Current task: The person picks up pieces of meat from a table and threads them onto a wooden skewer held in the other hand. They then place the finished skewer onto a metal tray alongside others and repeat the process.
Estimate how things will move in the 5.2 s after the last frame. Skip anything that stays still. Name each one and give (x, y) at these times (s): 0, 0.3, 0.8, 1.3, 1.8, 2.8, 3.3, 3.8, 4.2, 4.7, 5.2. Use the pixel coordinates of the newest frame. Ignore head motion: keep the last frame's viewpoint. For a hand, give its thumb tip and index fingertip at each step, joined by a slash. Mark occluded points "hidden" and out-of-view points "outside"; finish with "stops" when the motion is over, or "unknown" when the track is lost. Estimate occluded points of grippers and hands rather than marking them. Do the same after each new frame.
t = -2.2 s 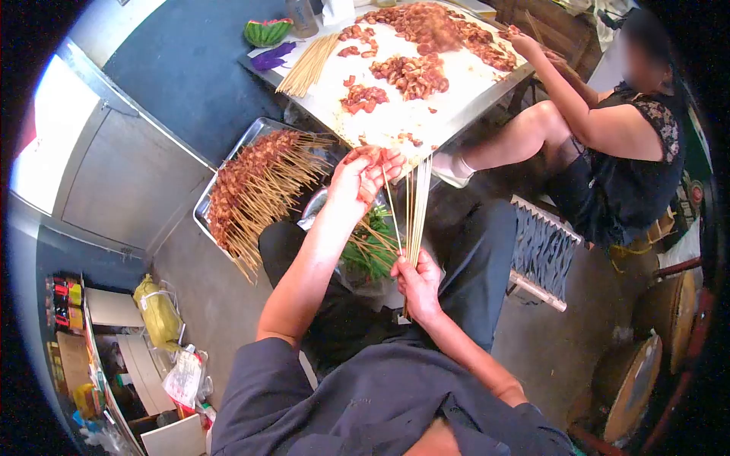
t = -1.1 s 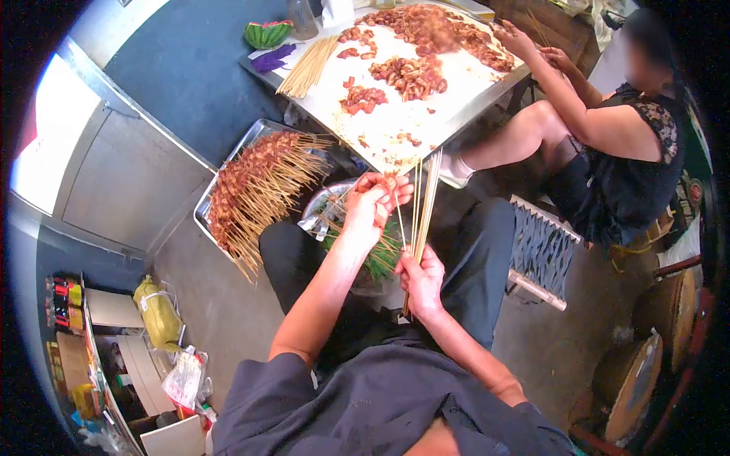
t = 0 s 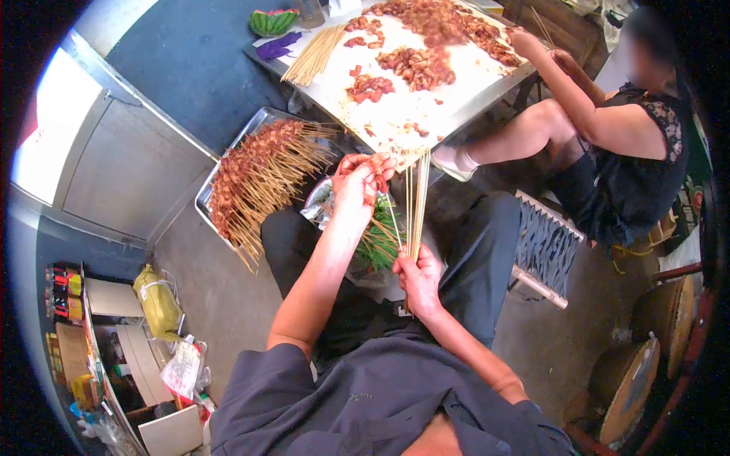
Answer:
bundle of wooden skewers: (415, 226) (416, 228) (416, 234) (416, 235) (425, 233) (426, 223) (430, 224) (436, 223) (432, 229) (427, 229) (426, 228)
single wooden skewer: (394, 219) (394, 221) (394, 226) (396, 232) (405, 227) (402, 215) (406, 213) (410, 208) (406, 213) (400, 214) (398, 214)
small red meat piece: (380, 169) (384, 185) (387, 195) (391, 204) (406, 219) (399, 207) (405, 207) (409, 204) (405, 210) (400, 213) (398, 215)
pale fatty meat piece: hidden hidden hidden hidden hidden hidden hidden (380, 118) (388, 140) (379, 140) (379, 143)
left hand: (372, 163)/(369, 157) (377, 167)/(370, 169) (385, 181)/(376, 183) (385, 192)/(378, 195) (399, 208)/(392, 210) (360, 66)/(358, 65) (368, 68)/(368, 65) (382, 118)/(387, 106) (384, 142)/(392, 132) (374, 142)/(375, 127) (377, 139)/(376, 131)
right hand: (403, 254)/(402, 253) (402, 257)/(402, 258) (400, 261)/(399, 261) (400, 260)/(400, 260) (408, 251)/(407, 250) (410, 245)/(408, 245) (414, 246)/(411, 247) (418, 246)/(417, 246) (414, 253)/(412, 254) (411, 255)/(409, 257) (411, 255)/(408, 258)

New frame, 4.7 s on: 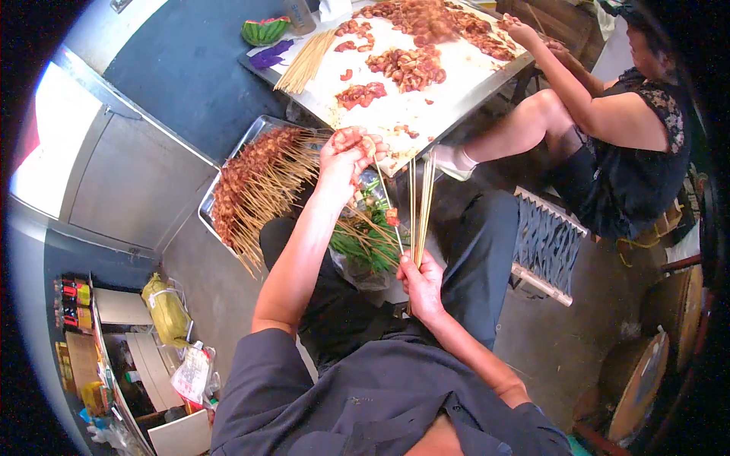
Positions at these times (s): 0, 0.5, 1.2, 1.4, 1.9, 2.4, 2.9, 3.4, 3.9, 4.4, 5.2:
bundle of wooden skewers: (420, 231) (419, 231) (418, 242) (418, 245) (414, 243) (418, 243) (412, 244) stops
single wooden skewer: (392, 218) (390, 218) (390, 228) (390, 231) (385, 229) (386, 229) (379, 231) (376, 231) (379, 233) stops
small red meat piece: (392, 217) (390, 219) (390, 230) (390, 233) (385, 229) (385, 228) (379, 232) (377, 233) stops
pale fatty meat piece: (367, 145) (367, 148) (373, 169) (374, 173) (362, 168) (358, 173) (353, 170) (346, 168) (351, 171) (349, 171) (353, 180)
left hand: (363, 147)/(363, 132) (365, 144)/(363, 136) (371, 168)/(362, 166) (370, 173)/(358, 170) (358, 171)/(353, 164) (342, 168)/(344, 164) (350, 178)/(348, 171) (343, 177)/(340, 169) (344, 173)/(343, 170) (343, 172)/(339, 170) (347, 178)/(338, 182)
right hand: (405, 258)/(403, 260) (405, 258)/(402, 261) (402, 267)/(401, 268) (402, 270)/(401, 271) (401, 266)/(400, 268) (402, 265)/(402, 265) (397, 267)/(396, 271) stops

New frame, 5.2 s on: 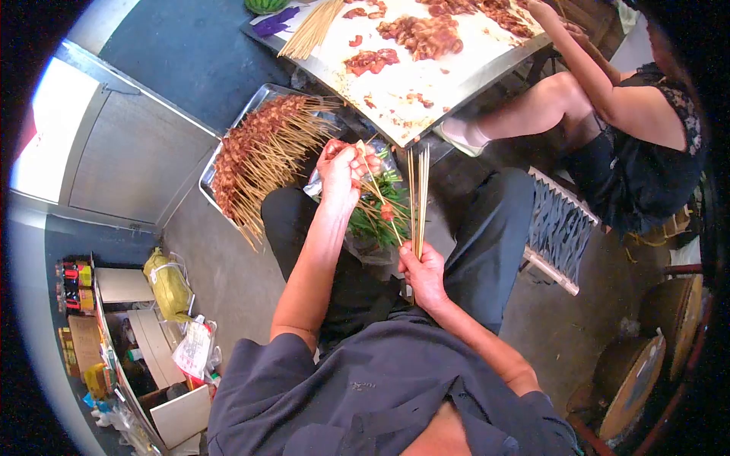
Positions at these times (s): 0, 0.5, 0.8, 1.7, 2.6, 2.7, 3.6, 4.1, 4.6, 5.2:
bundle of wooden skewers: (419, 225) (419, 229) (425, 223) (436, 216) (437, 217) (436, 215) (434, 216) (430, 218) (430, 220) (431, 205)
single wooden skewer: (387, 211) (388, 217) (393, 212) (405, 200) (408, 200) (403, 199) (405, 199) (399, 206) (399, 209) (402, 193)
small red meat piece: (387, 212) (388, 217) (393, 211) (405, 200) (407, 196) (402, 197) (404, 197) (398, 204) (399, 207) (400, 190)
pale fatty meat piece: (362, 149) (370, 170) (386, 189) (402, 184) (404, 180) (399, 179) (402, 180) (395, 189) (397, 190) (402, 182)
red meat piece: hidden hidden hidden hidden (364, 81) (366, 91) (383, 126) (380, 133) (388, 158) (395, 161)
left hand: (355, 147)/(346, 151) (362, 158)/(358, 160) (378, 176)/(378, 176) (366, 74)/(356, 71) (362, 90)/(367, 85) (365, 98)/(370, 91) (383, 129)/(379, 126) (375, 130)/(370, 127) (385, 151)/(376, 147) (396, 142)/(402, 143)
right hand: (404, 247)/(402, 253) (404, 251)/(402, 257) (406, 247)/(404, 251) (417, 239)/(414, 242) (417, 238)/(415, 241) (414, 238)/(413, 242) (415, 238)/(412, 242) (411, 242)/(410, 244) (410, 244)/(409, 247) (410, 226)/(409, 229)

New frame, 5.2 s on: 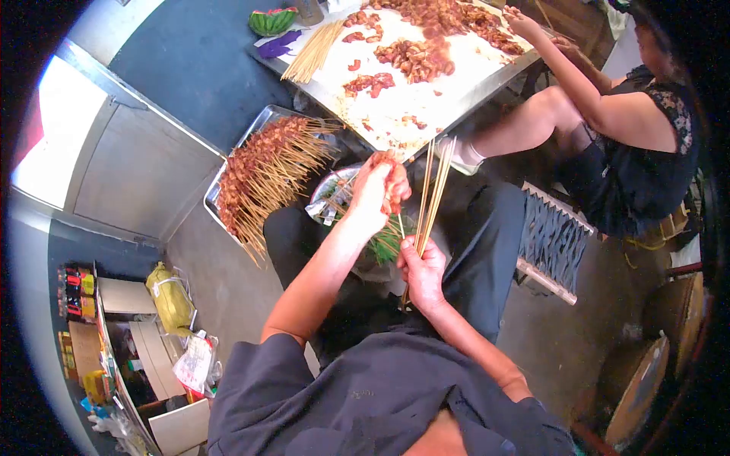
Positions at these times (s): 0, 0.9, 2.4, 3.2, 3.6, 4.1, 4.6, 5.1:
bundle of wooden skewers: (425, 221) (435, 221) (427, 231) (424, 232) (425, 233) (413, 229) (366, 233) (357, 234)
single wooden skewer: (397, 210) (407, 206) (397, 218) (394, 222) (395, 223) (378, 220) (216, 179) (254, 175)
small red meat piece: (396, 207) (407, 204) (397, 218) (395, 222) (396, 223) (379, 223) hidden hidden
red meat piece: (390, 180) (402, 171) (387, 187) (386, 190) (388, 193) hidden hidden hidden
red meat piece: hidden (372, 98) (373, 148) (374, 156) (382, 172) hidden hidden hidden
left hand: (391, 162)/(397, 163) (379, 109)/(366, 108) (371, 148)/(367, 143) (370, 153)/(366, 150) (378, 170)/(372, 166) (364, 162)/(365, 177) (215, 128)/(214, 140) (248, 141)/(246, 140)
right hand: (406, 241)/(405, 245) (415, 240)/(414, 243) (408, 253)/(407, 257) (406, 255)/(405, 258) (406, 256)/(405, 260) (395, 256)/(395, 258) (366, 255)/(361, 259) (362, 261)/(358, 261)

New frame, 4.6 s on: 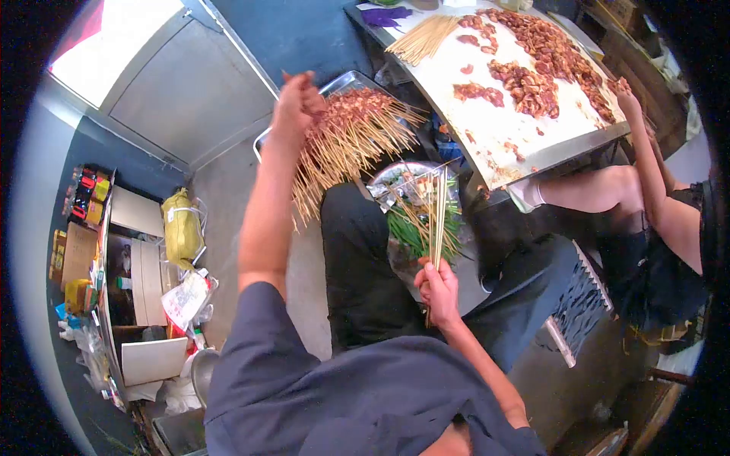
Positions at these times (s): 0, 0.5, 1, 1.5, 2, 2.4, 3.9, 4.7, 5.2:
bundle of wooden skewers: (437, 242) (423, 238) (455, 248) (473, 254) (503, 254) (496, 256) (488, 254) (491, 249) (502, 251)
single wooden skewer: (292, 128) (331, 137) hidden hidden hidden hidden hidden hidden hidden
single wooden skewer: hidden hidden hidden hidden (490, 223) (483, 224) (476, 228) (476, 224) (486, 225)
red meat piece: hidden hidden hidden (495, 104) (493, 133) (492, 159) (481, 166) (478, 170) (491, 195)
left hand: (309, 73)/(305, 86) (337, 100)/(334, 98) (483, 101)/(482, 96) (493, 114)/(490, 109) (487, 137)/(498, 130) (494, 157)/(496, 153) (479, 165)/(476, 161) (476, 172)/(477, 168) (483, 110)/(485, 105)
right hand: (430, 263)/(422, 265) (420, 266)/(415, 264) (443, 276)/(444, 273) (457, 277)/(458, 275) (484, 268)/(484, 268) (478, 267)/(479, 267) (470, 270)/(471, 268) (474, 265)/(473, 266) (484, 263)/(482, 264)

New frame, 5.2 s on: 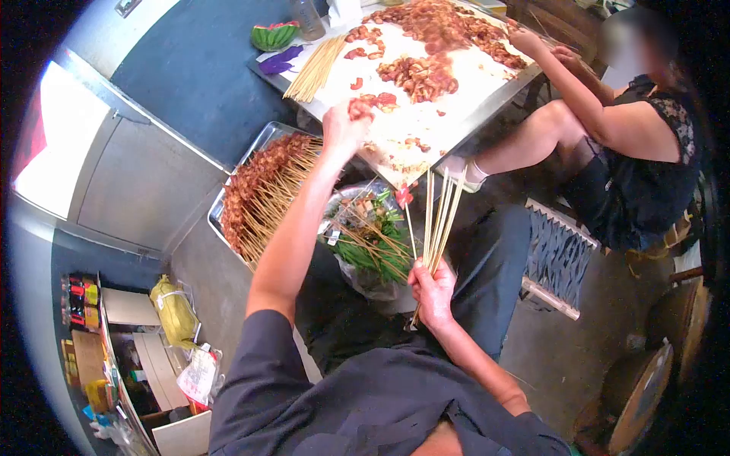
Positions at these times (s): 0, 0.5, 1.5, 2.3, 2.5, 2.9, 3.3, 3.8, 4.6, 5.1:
single wooden skewer: (409, 226) (412, 232) (409, 231) (411, 232) (408, 234) (406, 234) (402, 235) (403, 238) (402, 240) (424, 222)
red meat piece: (404, 196) (405, 201) (404, 203) (403, 205) (399, 205) (397, 206) (394, 208) (395, 212) (394, 214) (421, 201)
red meat piece: hidden (376, 108) (379, 137) (388, 153) (382, 151) (374, 149) (376, 155) (382, 167) (384, 178) (421, 187)
left hand: (369, 120)/(369, 115) (373, 121)/(367, 114) (381, 139)/(377, 131) (387, 155)/(386, 149) (380, 150)/(376, 140) (372, 149)/(368, 138) (370, 154)/(363, 151) (374, 164)/(366, 160) (378, 172)/(372, 171) (384, 155)/(387, 149)
right hand: (420, 261)/(419, 263) (421, 266)/(421, 267) (419, 269)/(418, 271) (420, 270)/(420, 272) (419, 270)/(418, 272) (418, 270)/(417, 272) (416, 271)/(414, 272) (416, 272)/(415, 276) (414, 275)/(413, 278) (428, 252)/(427, 255)

